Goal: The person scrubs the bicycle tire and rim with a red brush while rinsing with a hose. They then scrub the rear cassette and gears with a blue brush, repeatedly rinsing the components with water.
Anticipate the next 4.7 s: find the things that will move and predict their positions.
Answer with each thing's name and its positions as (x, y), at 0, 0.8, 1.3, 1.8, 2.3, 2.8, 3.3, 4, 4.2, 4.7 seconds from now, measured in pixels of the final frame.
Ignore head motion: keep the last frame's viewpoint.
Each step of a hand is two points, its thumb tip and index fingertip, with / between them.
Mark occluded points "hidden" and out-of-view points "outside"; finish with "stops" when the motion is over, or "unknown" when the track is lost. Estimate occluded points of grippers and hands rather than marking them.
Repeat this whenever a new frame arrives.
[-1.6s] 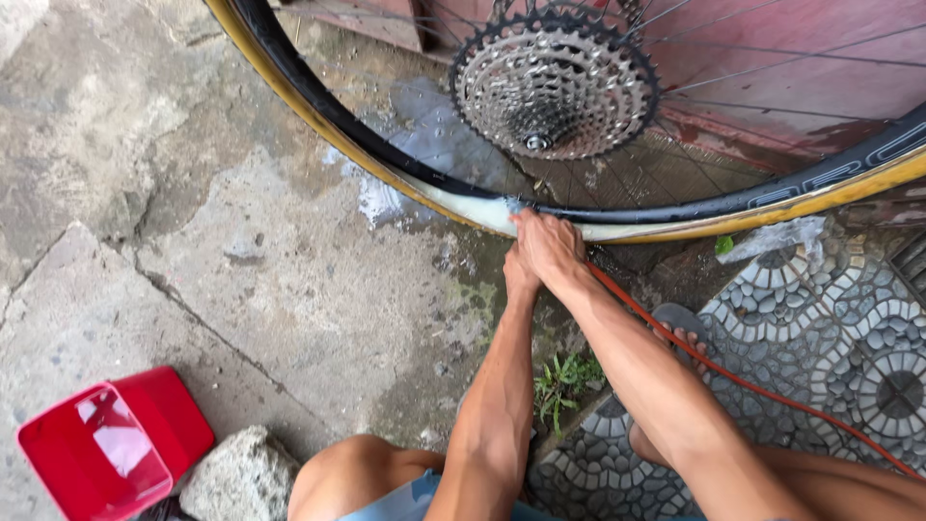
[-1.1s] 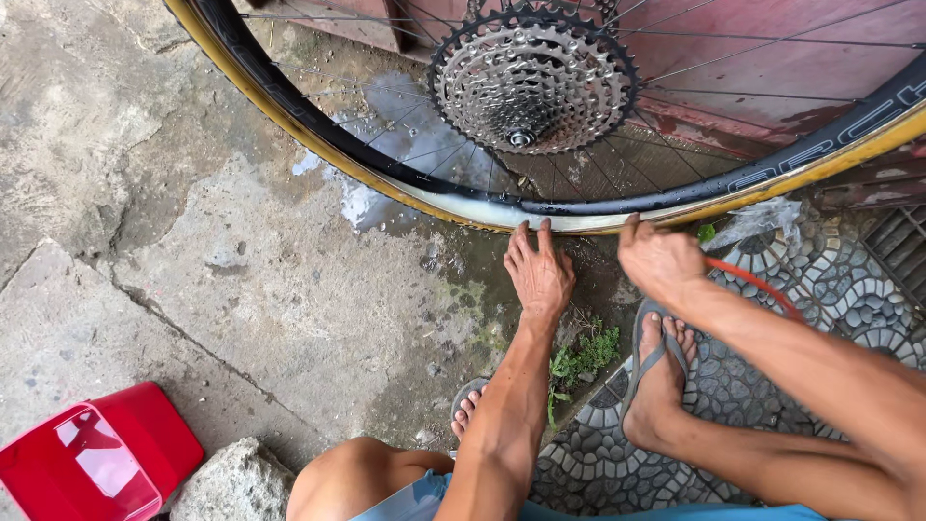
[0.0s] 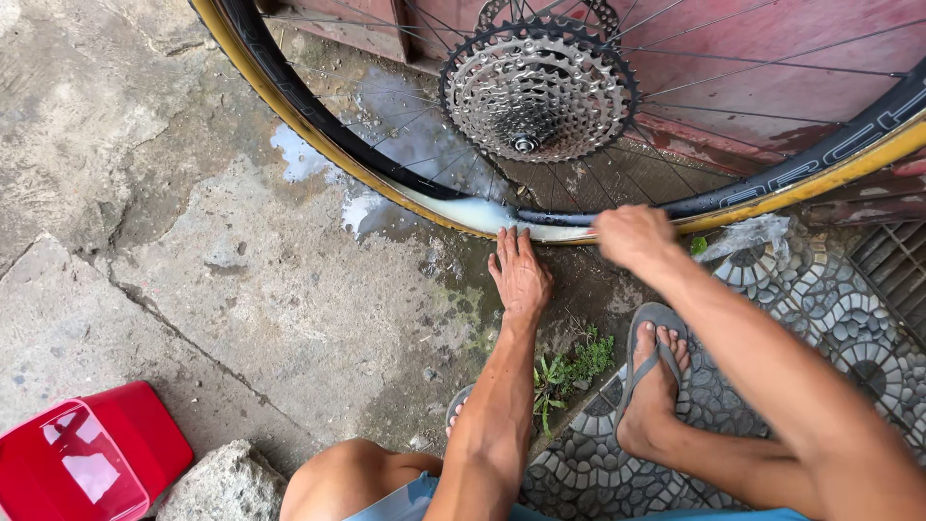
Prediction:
bicycle wheel with tan-wall tire: (538, 87) (537, 84) (542, 87) (543, 88) (518, 87) (513, 96) (517, 97) (525, 102) stops
thin orange hose: (593, 233) (566, 235) (587, 233) (594, 234) (583, 227) (532, 243) (629, 322) (648, 333) (465, 227) (572, 265)
left hand: (536, 263)/(522, 228) (538, 260)/(525, 236) (534, 256)/(528, 242) (562, 259)/(573, 233) (409, 214)/(403, 219) (454, 242)/(451, 240) (390, 233)/(403, 209) (391, 234)/(398, 224) (389, 233)/(402, 218) (380, 241)/(399, 216)
right hand: (617, 243)/(613, 244) (569, 228)/(565, 233) (595, 230)/(590, 224) (606, 232)/(598, 229) (599, 225)/(594, 223) (546, 252)/(538, 244) (433, 219)/(423, 216) (422, 210)/(413, 204) (478, 230)/(470, 228) (456, 217)/(435, 211)

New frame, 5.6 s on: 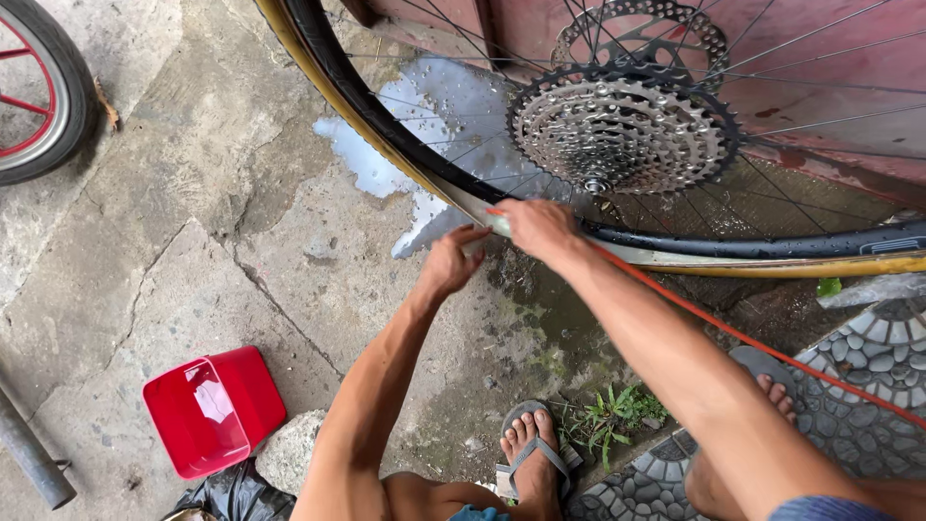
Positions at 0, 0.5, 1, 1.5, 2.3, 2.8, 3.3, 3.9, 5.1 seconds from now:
bicycle wheel with tan-wall tire: (622, 113) (622, 129) (622, 132) (625, 126) (635, 122) (633, 124) (631, 125) (623, 122) (603, 118)
thin orange hose: (709, 318) (713, 336) (725, 344) (725, 341) (711, 334) (715, 337) (733, 348) (760, 361) (646, 262)
left hand: (477, 251)/(479, 231) (463, 219)/(470, 219) (456, 225)/(464, 221) (459, 224)/(459, 209) (462, 231)/(454, 202) (462, 227)/(455, 203) (463, 226)/(459, 202) (461, 229)/(455, 200) (493, 237)/(478, 211)
right hand: (511, 225)/(495, 212) (509, 240)/(508, 237) (518, 234)/(512, 238) (510, 234)/(505, 228) (478, 216)/(473, 220) (481, 214)/(480, 224) (480, 214)/(475, 223) (525, 238)/(529, 247) (667, 270)/(663, 271)

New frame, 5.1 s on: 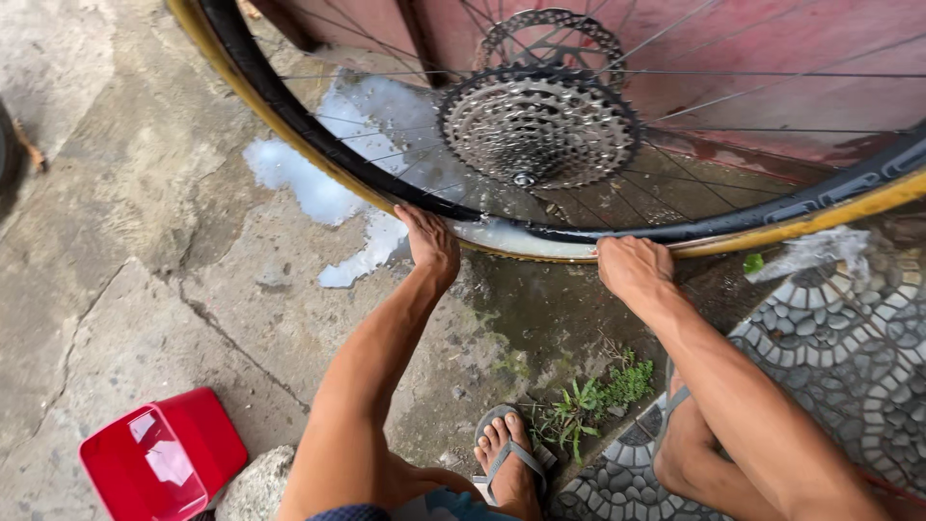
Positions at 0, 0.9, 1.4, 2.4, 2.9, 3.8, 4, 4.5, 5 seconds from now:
bicycle wheel with tan-wall tire: (540, 116) (547, 99) (540, 92) (544, 95) (543, 87) (549, 94) (547, 91) (536, 91) (522, 86)
thin orange hose: (595, 250) (551, 233) (732, 381) (558, 235) (617, 237) (599, 243) (603, 240) (619, 239) (586, 227)
left hand: (448, 241)/(430, 217) (492, 216)/(483, 204) (476, 191)/(477, 186) (562, 244)/(533, 211) (480, 233)/(463, 206) (552, 258)/(565, 234) (525, 253)/(526, 238) (447, 161)/(414, 155) (521, 194)/(523, 195)
right hand: (614, 256)/(611, 258) (567, 245)/(561, 233) (538, 241)/(535, 220) (566, 244)/(564, 224) (629, 241)/(630, 243) (610, 256)/(603, 236) (615, 250)/(610, 228) (638, 246)/(636, 242) (613, 237)/(603, 226)

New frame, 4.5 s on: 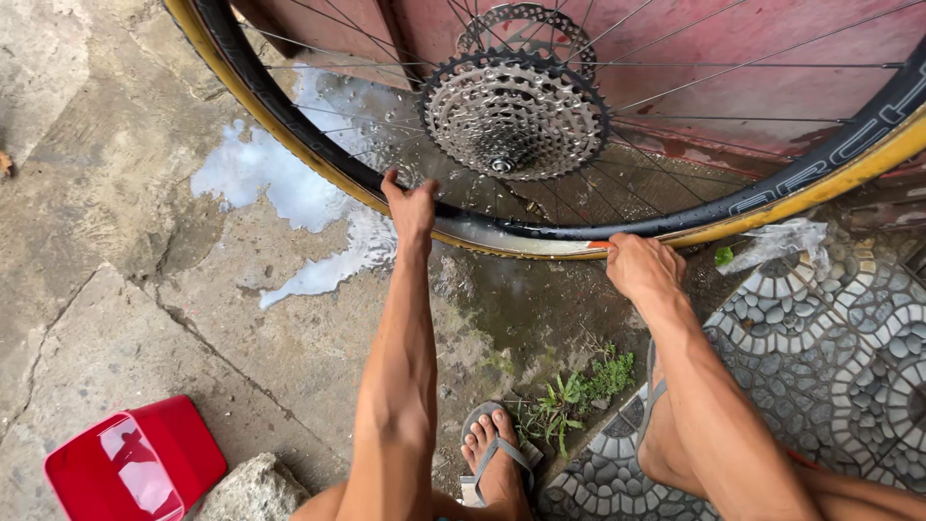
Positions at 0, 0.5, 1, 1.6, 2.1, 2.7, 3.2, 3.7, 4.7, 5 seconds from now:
bicycle wheel with tan-wall tire: (514, 107) (500, 102) (506, 101) (508, 112) (517, 108) (515, 109) (516, 107) (597, 121) (560, 102) (518, 97)
thin orange hose: (599, 245) (567, 234) (577, 221) (705, 379) (711, 390) (690, 366) (578, 246) (694, 373) (701, 359) (752, 396)
left hand: (431, 174)/(398, 170) (503, 204)/(506, 205) (495, 214)/(491, 234) (503, 273)/(499, 251) (490, 253)/(496, 249) (394, 107)/(385, 124) (361, 83)/(374, 93) (319, 56)/(388, 93) (437, 221)/(409, 216) (410, 224)/(395, 226)
right hand: (616, 250)/(615, 247) (593, 242)/(583, 233) (601, 231)/(593, 219) (529, 248)/(527, 246) (537, 237)/(531, 245) (510, 250)/(518, 252) (597, 255)/(606, 246) (511, 256)/(504, 251) (471, 235)/(464, 223) (545, 231)/(543, 232)

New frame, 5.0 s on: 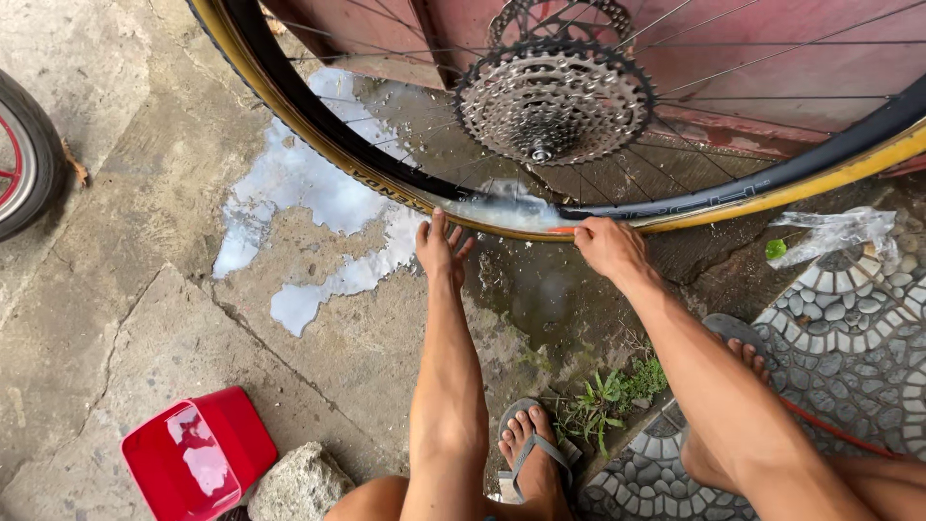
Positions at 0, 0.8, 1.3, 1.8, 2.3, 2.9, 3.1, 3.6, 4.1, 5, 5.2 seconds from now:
bicycle wheel with tan-wall tire: (554, 94) (572, 98) (583, 102) (628, 106) (631, 102) (641, 103) stops
thin orange hose: (803, 414) (694, 330) (682, 325) (673, 319) (665, 315) (674, 319) (674, 326) (680, 321) (720, 338) (712, 352) (760, 364)
left hand: (443, 222)/(428, 224) (425, 216)/(410, 198) (413, 217)/(393, 202) (412, 217)/(406, 201) (411, 216)/(403, 199) (412, 218)/(402, 200) (411, 218)/(399, 198) (413, 219)/(402, 203) (411, 221)/(398, 201) (453, 229)/(407, 206) (447, 230)/(405, 204)
right hand: (578, 231)/(576, 232) (483, 219)/(488, 221) (480, 227)/(486, 225) (456, 225)/(447, 214) (436, 213)/(430, 201) (431, 212)/(428, 205) (428, 209)/(425, 202) (440, 213)/(435, 207) (439, 217)/(433, 216) (495, 239)/(498, 250) (496, 227)/(491, 231)

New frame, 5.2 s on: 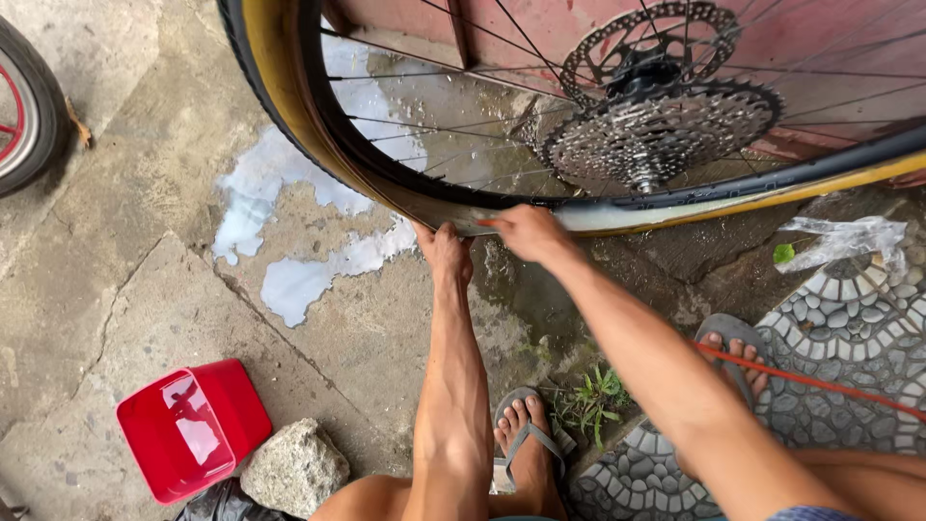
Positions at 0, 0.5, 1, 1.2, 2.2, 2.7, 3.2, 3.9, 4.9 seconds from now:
thin orange hose: (767, 370) (793, 389) (771, 375) (773, 373) (771, 368) (719, 340) (727, 360) (723, 351) (778, 374)
left hand: (455, 225)/(413, 197) (457, 229)/(412, 198) (459, 230)/(415, 199) (457, 228)/(421, 197) (446, 214)/(426, 199) (440, 206)/(420, 194) (441, 204)/(420, 188) (455, 216)/(421, 196) (459, 223)/(438, 204)
right hand: (506, 224)/(500, 227) (515, 224)/(531, 236) (515, 226)/(526, 237) (490, 222)/(495, 230) (505, 228)/(509, 235) (511, 227)/(515, 237) (464, 217)/(462, 218) (523, 241)/(520, 240) (504, 240)/(512, 246)

